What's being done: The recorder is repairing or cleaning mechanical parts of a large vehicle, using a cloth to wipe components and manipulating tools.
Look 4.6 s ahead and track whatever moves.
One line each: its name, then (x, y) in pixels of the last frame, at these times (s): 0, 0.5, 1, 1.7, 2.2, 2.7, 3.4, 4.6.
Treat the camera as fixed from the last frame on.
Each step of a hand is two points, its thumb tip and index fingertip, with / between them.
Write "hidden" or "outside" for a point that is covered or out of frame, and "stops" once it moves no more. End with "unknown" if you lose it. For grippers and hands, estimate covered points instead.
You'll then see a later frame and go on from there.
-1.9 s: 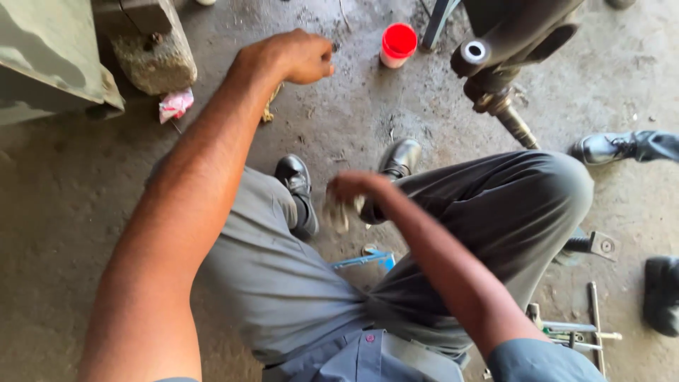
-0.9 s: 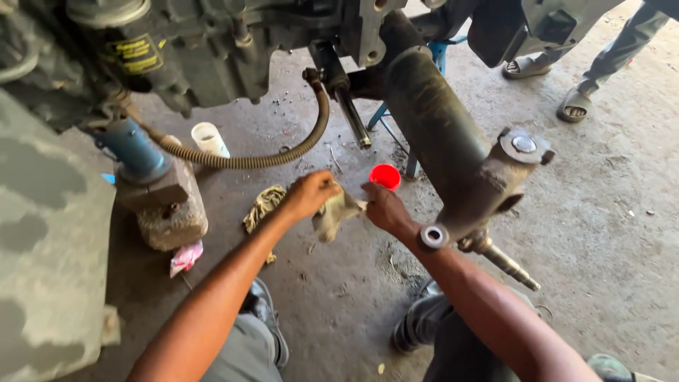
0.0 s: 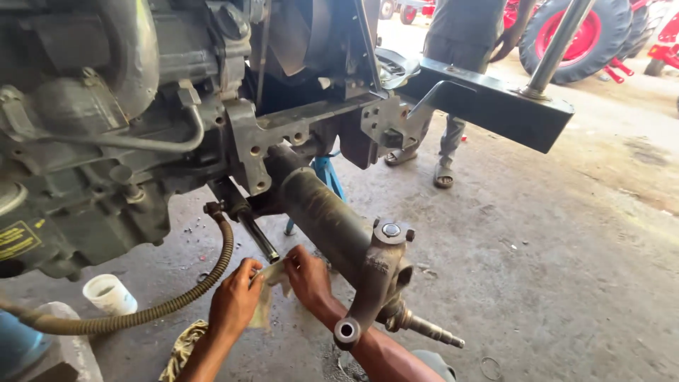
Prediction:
beige wiping cloth: (268, 289) (272, 287) (272, 285) (271, 278) (269, 294) (269, 287) (279, 268) (273, 289)
left hand: (262, 277)/(256, 269) (262, 279)/(257, 270) (257, 283)/(255, 279) (258, 285)/(255, 284) (256, 285)/(254, 281) (260, 284)/(261, 281) (257, 289)/(254, 283) (259, 300)/(259, 294)
right hand: (286, 261)/(288, 259) (285, 267)/(284, 262) (284, 272)/(276, 265) (283, 295)/(278, 285) (280, 288)/(269, 287) (280, 286)/(273, 269) (282, 262)/(278, 254) (282, 269)/(278, 262)

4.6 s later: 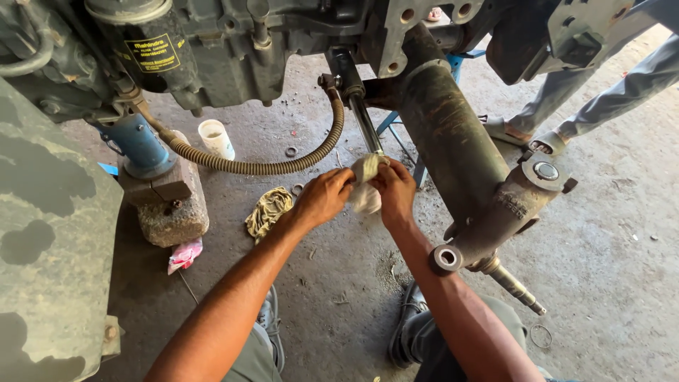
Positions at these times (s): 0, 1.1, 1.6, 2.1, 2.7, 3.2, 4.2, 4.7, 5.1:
beige wiping cloth: (365, 183) (352, 207) (354, 166) (352, 193) (342, 156) (349, 188) (340, 202) (367, 176) (342, 196)
left hand: (350, 188)/(351, 182) (350, 184)/(349, 173) (340, 162)/(336, 163) (345, 149)/(350, 156) (330, 149)/(338, 154) (346, 160)/(349, 167) (341, 160)/(346, 165) (342, 171)/(351, 157) (325, 150)/(317, 131)
right hand: (381, 166)/(378, 157) (360, 179)/(358, 171) (364, 179)/(371, 159) (351, 173)/(359, 151) (348, 177)/(362, 154) (361, 181)/(361, 179) (345, 201)/(347, 177) (367, 184)/(363, 168) (363, 188)/(354, 171)

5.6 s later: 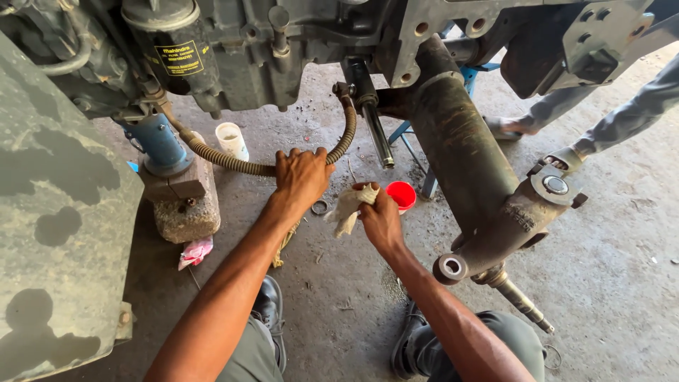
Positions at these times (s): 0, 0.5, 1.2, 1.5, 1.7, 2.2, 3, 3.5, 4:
beige wiping cloth: (351, 206) (352, 208) (357, 198) (349, 204) (353, 201) (368, 188) (325, 186) (457, 225) (494, 225)
left hand: (334, 166)/(321, 157) (360, 152)/(340, 144) (365, 140)/(347, 138) (355, 150)/(343, 138) (358, 146)/(345, 145) (367, 140)/(361, 130) (325, 124)/(328, 137) (470, 225)/(478, 206) (502, 254)/(489, 201)
right hand: (365, 206)/(355, 188) (366, 206)/(357, 188) (365, 196)/(359, 182) (363, 196)/(358, 184) (363, 195)/(360, 183) (382, 183)/(375, 171) (329, 235)/(322, 194) (519, 152)/(518, 145) (517, 158)/(512, 157)

